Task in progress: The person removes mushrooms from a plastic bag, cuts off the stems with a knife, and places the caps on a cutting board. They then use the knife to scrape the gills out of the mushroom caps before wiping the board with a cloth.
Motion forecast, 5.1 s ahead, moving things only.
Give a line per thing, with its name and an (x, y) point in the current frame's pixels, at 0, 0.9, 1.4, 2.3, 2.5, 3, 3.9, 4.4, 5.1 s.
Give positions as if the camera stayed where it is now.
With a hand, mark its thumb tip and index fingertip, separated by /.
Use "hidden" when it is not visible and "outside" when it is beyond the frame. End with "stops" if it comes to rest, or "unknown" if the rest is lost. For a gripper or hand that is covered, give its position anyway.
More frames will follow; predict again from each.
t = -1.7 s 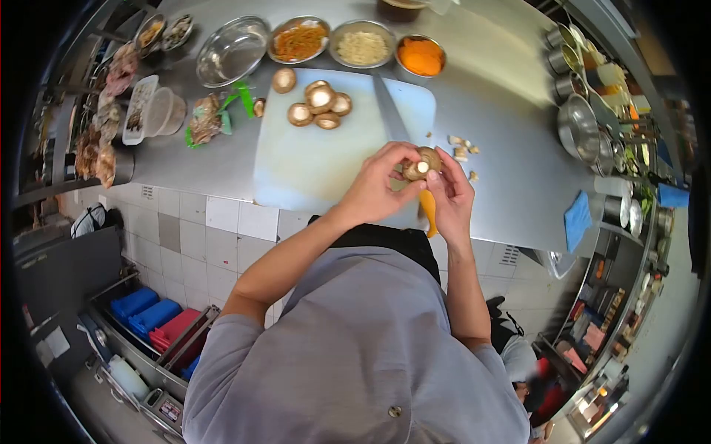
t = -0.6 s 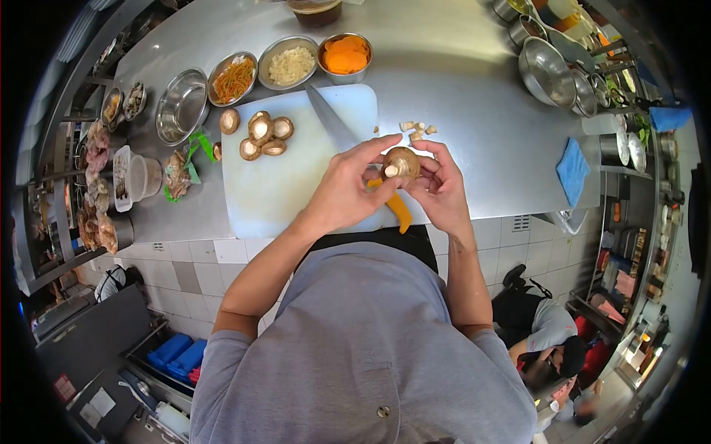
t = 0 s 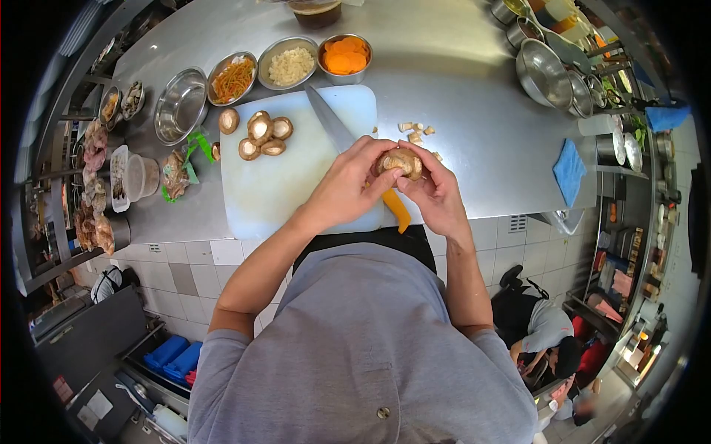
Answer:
large shiitake mushroom: (400, 165) (404, 168) (413, 161) (412, 156) (415, 150) (408, 153) (392, 154) (413, 149) (289, 111)
thick mushroom stem: hidden hidden (372, 145) hidden hidden hidden hidden (396, 171) (410, 172)
left hand: (397, 172)/(395, 148) (396, 172)/(394, 157) (386, 150)/(380, 134) (412, 161)/(407, 142) (408, 166)/(411, 146) (403, 167)/(404, 152) (384, 160)/(381, 154) (374, 181)/(369, 174) (217, 156)/(209, 153)
right hand: (398, 179)/(400, 146) (410, 173)/(403, 148) (422, 162)/(417, 142) (419, 171)/(426, 151) (421, 165)/(430, 145) (416, 167)/(421, 149) (396, 173)/(404, 149) (424, 154)/(428, 143) (301, 141)/(304, 129)

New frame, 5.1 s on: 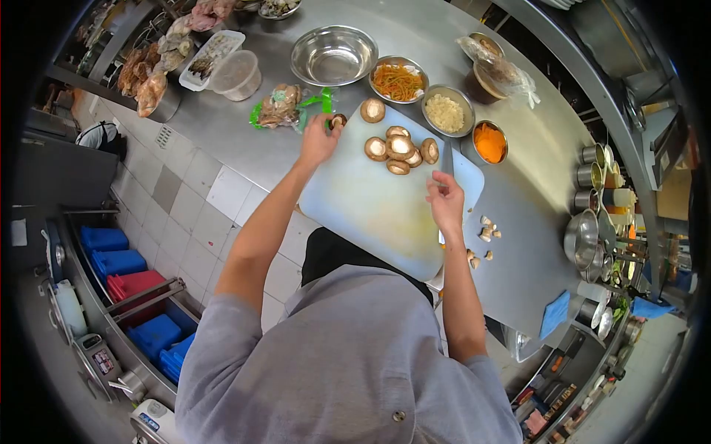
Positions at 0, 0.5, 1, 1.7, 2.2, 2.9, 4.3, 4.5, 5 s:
small dark shiitake mushroom: (338, 121) (334, 120) (405, 155) (439, 228) (482, 285) hidden (553, 277) (530, 258) (490, 232)
green plastic scrap: (324, 102) (318, 99) (412, 131) (435, 208) (477, 261) hidden hidden hidden hidden
left hand: (339, 128)/(331, 119) (327, 125)/(332, 116) (390, 156)/(400, 146) (422, 226)/(441, 212) (476, 262)/(476, 255) (485, 274)/(492, 263) (542, 287)/(557, 277) (518, 263)/(535, 251) (474, 234)/(491, 224)
right hand: (429, 182)/(432, 173) (430, 222)/(429, 216) (440, 214)/(435, 200) (441, 226)/(437, 213) (468, 281)/(474, 266) (548, 361)/(548, 361) (553, 277)/(554, 263) (528, 259)/(533, 242) (487, 236)/(494, 218)

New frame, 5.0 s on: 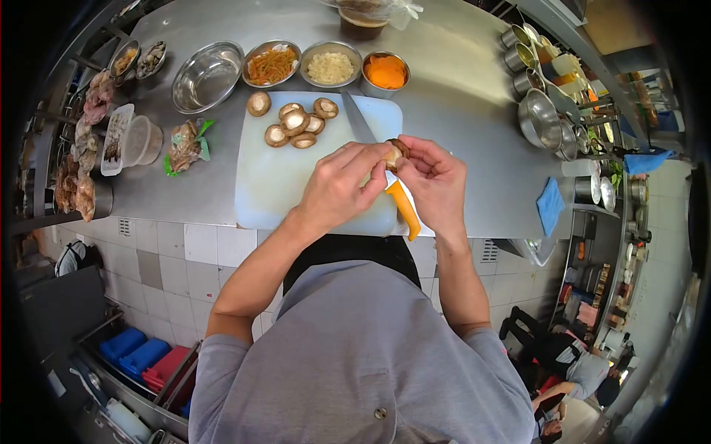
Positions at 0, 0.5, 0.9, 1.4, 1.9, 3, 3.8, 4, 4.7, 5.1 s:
small dark shiitake mushroom: (394, 154) (322, 191) (320, 191) (322, 191) (321, 189) (321, 188) (320, 189) (319, 189) (313, 192) (312, 195)
knife with orange handle: (391, 181) (380, 170) (401, 215) (385, 250) (378, 248) (374, 242) (375, 242) (373, 242) (379, 243) (372, 244)
left hand: (378, 165)/(387, 145) (319, 192)/(324, 185) (312, 196)/(310, 189) (321, 201)/(316, 189) (320, 201)/(315, 187) (312, 199)/(314, 189) (308, 197)/(310, 190) (307, 199)/(308, 191) (294, 191)/(297, 192) (292, 191)/(288, 184)
right hand: (396, 160)/(397, 139) (398, 209)/(406, 194) (411, 247)/(410, 235) (403, 273)/(398, 248) (399, 273)/(395, 246) (399, 266)/(391, 239) (400, 264)/(387, 237) (394, 261)/(383, 233) (409, 268)/(399, 241) (395, 267)/(386, 239)

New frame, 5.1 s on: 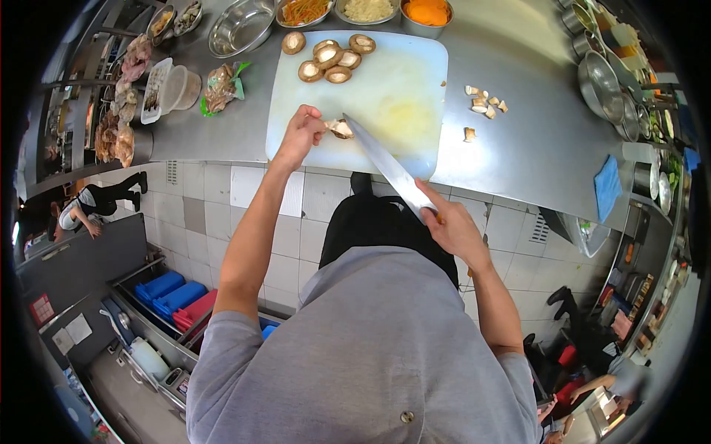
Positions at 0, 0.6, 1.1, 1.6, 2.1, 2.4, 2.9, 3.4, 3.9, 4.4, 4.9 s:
large shiitake mushroom: (362, 44) (362, 44) (362, 44) (362, 44) (361, 42) (332, 24) stops
small dark shiitake mushroom: (343, 129) (345, 132) (349, 123) (305, 73) hidden hidden hidden hidden hidden hidden hidden
knife with orange handle: (402, 183) (468, 207) (499, 225) (483, 180) (400, 117) (373, 104) (439, 151) (377, 146) (373, 148) (305, 131) (246, 124)
clear and green mushroom bag: (222, 88) (222, 88) (222, 88) (222, 88) (222, 88) (222, 88) (224, 84) (224, 76) (252, 110) (244, 112) (210, 111)
pile of mushroom caps: (329, 62) (329, 62) (329, 62) (329, 62) (325, 49) (300, 41) (302, 49) stops
small mushroom stem: (330, 125) (407, 106) (486, 127) stops
left hand: (323, 124)/(319, 118) (417, 116)/(413, 105) (350, 137)/(353, 117) (306, 69)/(295, 65) (336, 75)/(340, 55) (297, 73)/(299, 55) (227, 98)/(214, 82) (200, 79)/(193, 81) (219, 124)/(216, 116) (206, 104)/(209, 105) (182, 99)/(179, 96)
right hand: (427, 214)/(419, 180) (476, 240)/(485, 212) (498, 257)/(510, 236) (489, 216)/(499, 189) (399, 143)/(404, 117) (371, 133)/(377, 108) (430, 175)/(439, 167) (378, 176)/(385, 168) (378, 176)/(384, 171) (306, 154)/(311, 146) (239, 134)/(242, 127)

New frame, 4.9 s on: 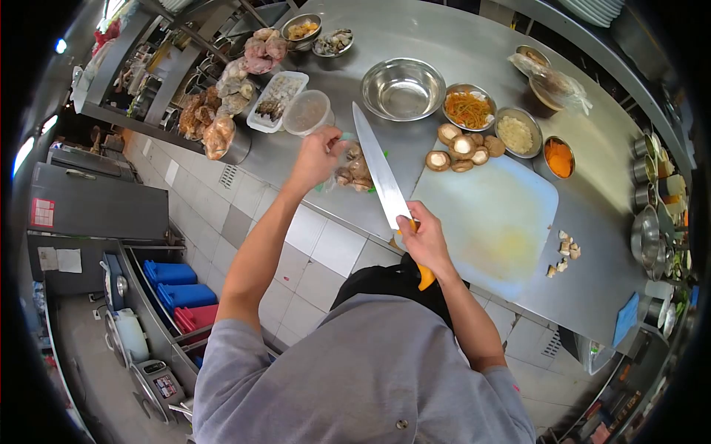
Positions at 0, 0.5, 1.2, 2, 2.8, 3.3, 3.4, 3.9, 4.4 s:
knife with orange handle: (392, 202) (375, 181) (389, 207) (449, 211) (449, 211) (449, 211) (451, 211) (480, 247) (512, 293)
clear and green mushroom bag: (355, 168) (352, 175) (338, 165) (343, 161) (343, 164) (349, 159) (347, 159) (369, 156) (381, 159)
clear and green plastic strip: hidden hidden hidden hidden (300, 115) (305, 130) (299, 133) (323, 146) (328, 162)
left hand: (343, 144)/(340, 138) (352, 145)/(352, 138) (322, 132)/(317, 127) (329, 140)/(324, 140) (301, 126)/(285, 113) (338, 149)/(335, 132) (335, 144)/(332, 130) (338, 150)/(337, 139) (361, 169)/(357, 166)
right hand: (399, 218)/(401, 211) (376, 190)/(376, 184) (397, 225)/(396, 217) (392, 203)/(386, 177) (349, 171)/(349, 165) (457, 214)/(456, 184) (489, 242)/(486, 213) (512, 279)/(509, 262) (519, 325)/(527, 318)

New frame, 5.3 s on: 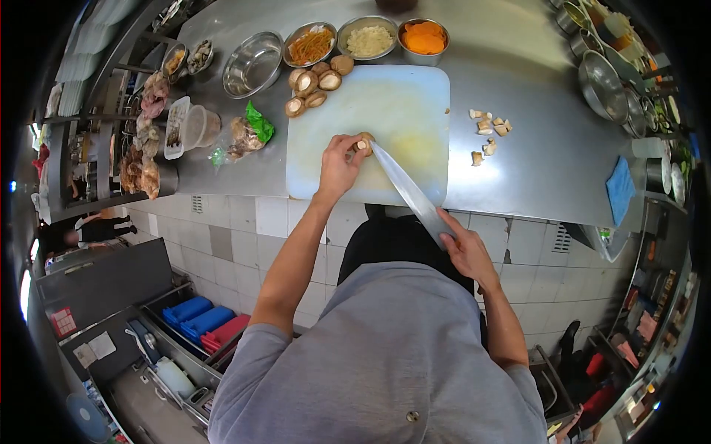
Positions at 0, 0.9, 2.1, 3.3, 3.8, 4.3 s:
light brown shiitake mushroom: (362, 144) (383, 155) (374, 161) (359, 163) stops
knife with orange handle: (422, 209) (395, 141) stops
left hand: (363, 152)/(361, 138) (384, 165)/(380, 141) (372, 159)/(372, 144) (357, 169)/(353, 147) (355, 160)/(353, 151) (353, 155)/(352, 156)
right hand: (444, 238)/(442, 210) (388, 158)/(382, 148) (384, 161)/(371, 148) (366, 167)/(362, 150) (365, 164)/(364, 145) (365, 164)/(363, 144)

